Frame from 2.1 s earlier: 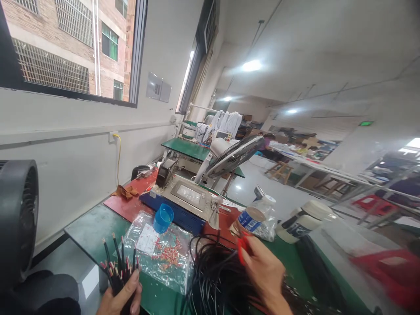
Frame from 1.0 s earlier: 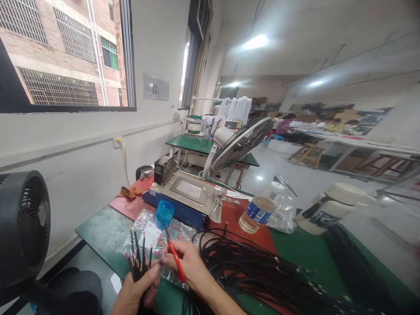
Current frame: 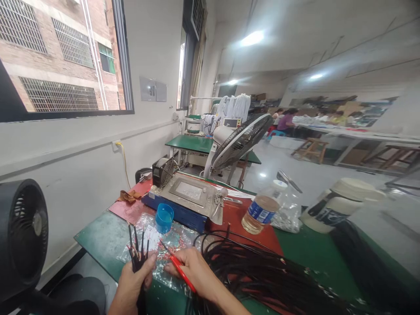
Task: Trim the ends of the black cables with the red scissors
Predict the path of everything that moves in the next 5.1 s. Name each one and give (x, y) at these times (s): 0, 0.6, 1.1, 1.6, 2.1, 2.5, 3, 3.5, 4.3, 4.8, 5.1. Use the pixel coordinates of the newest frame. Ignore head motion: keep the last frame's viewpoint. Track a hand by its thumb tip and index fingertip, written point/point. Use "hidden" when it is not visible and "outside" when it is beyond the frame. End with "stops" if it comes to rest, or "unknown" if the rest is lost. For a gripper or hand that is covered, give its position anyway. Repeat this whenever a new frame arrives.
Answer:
bundle of black cables: (138, 259) (143, 272) (142, 275) (142, 274) (143, 275) (142, 275) (142, 275) (145, 278) (141, 276) stops
left hand: (156, 253)/(155, 265) (163, 268)/(161, 283) (161, 269)/(161, 291) (160, 272)/(161, 287) (162, 272)/(162, 290) (161, 271)/(162, 288) (159, 273)/(159, 296) (162, 278)/(160, 304) (158, 274)/(158, 293) stops
right hand: (165, 267)/(186, 274) (163, 267)/(174, 278) (167, 258)/(168, 282) (165, 261)/(169, 283) (167, 259)/(170, 283) (167, 257)/(167, 278) (168, 260)/(170, 281) (165, 271)/(171, 282) (166, 264)/(170, 281) (164, 270)/(169, 282) (164, 276)/(170, 281)

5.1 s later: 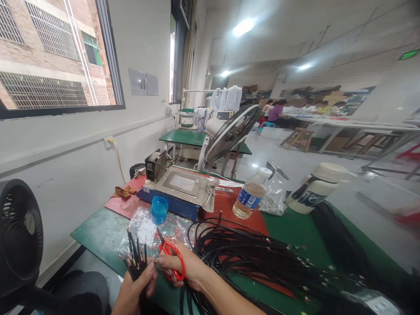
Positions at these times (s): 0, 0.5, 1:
red-handled scissors: (169, 252) (172, 248) (151, 284)
left hand: (153, 260)/(154, 276) (154, 258)/(154, 259) (147, 258)/(149, 258)
right hand: (159, 262)/(165, 266) (157, 253)/(164, 260) (151, 287)/(146, 280)

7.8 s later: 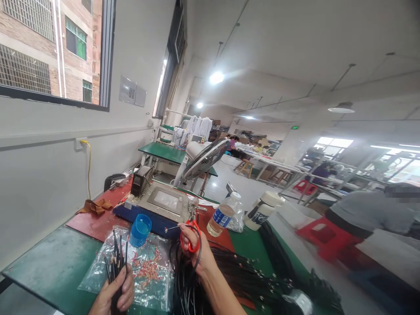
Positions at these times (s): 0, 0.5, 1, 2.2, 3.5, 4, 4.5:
red-handled scissors: (191, 234) (225, 258) (166, 272) (173, 269) (166, 276) (164, 280) (167, 277)
bundle of black cables: (117, 270) (122, 299) hidden (125, 296) (122, 286) (126, 290) (131, 295)
left hand: (127, 270)/(130, 270) (136, 297)/outside unknown
right hand: (183, 224)/(179, 226) (212, 252)/(209, 254) (151, 292)/(149, 288) (159, 279)/(153, 286) (155, 281)/(160, 297) (155, 289)/(155, 305) (158, 278)/(159, 295)

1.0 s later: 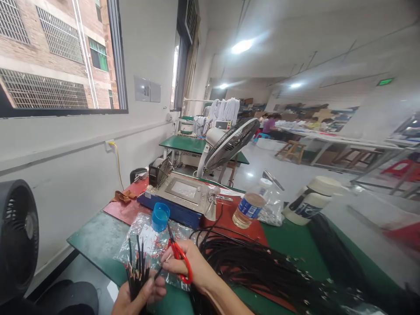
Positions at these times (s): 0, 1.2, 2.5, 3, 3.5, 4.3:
right hand: (161, 267)/(162, 264) (168, 257)/(167, 263) (167, 259)/(175, 274) (166, 265)/(169, 279) (169, 257)/(173, 272) (170, 260)/(171, 278)

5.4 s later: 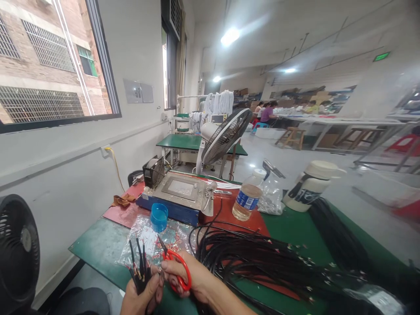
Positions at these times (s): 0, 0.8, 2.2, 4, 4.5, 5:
red-handled scissors: (172, 259) (170, 260) (154, 293) (167, 281) (146, 298) (171, 212)
bundle of black cables: (140, 275) (139, 276) (132, 276) hidden (124, 276) (128, 266)
left hand: (159, 272)/(161, 282) (160, 271)/(160, 270) (148, 266)/(155, 277) unknown
right hand: (161, 261)/(165, 277) (159, 260)/(165, 278) (154, 299)/(152, 296) (167, 272)/(173, 278) (149, 295)/(144, 287) (162, 209)/(163, 210)

